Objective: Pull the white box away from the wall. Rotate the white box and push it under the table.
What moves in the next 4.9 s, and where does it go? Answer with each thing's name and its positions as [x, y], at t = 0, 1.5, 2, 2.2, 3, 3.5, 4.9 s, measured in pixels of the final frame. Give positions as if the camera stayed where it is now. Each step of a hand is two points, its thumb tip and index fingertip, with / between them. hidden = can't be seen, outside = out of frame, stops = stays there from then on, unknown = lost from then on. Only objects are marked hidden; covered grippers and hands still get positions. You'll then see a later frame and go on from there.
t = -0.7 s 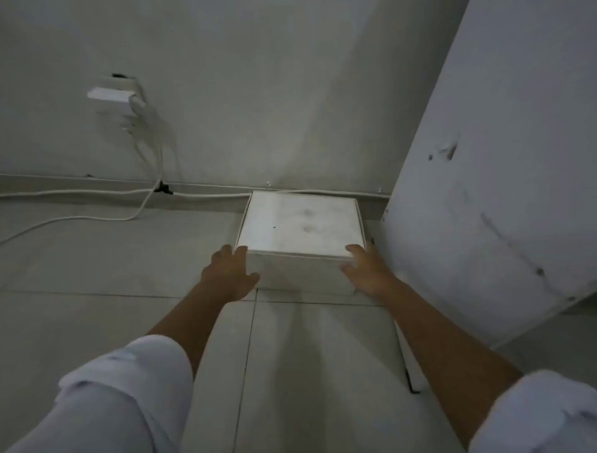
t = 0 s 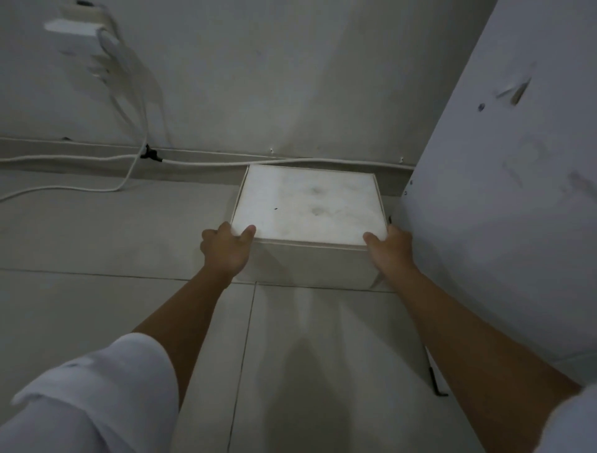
white box: [310, 220] outside outside outside outside outside outside
left hand: [251, 224]/[228, 226] outside outside outside outside outside outside
right hand: [367, 233]/[382, 231] outside/[504, 443] outside outside outside outside outside

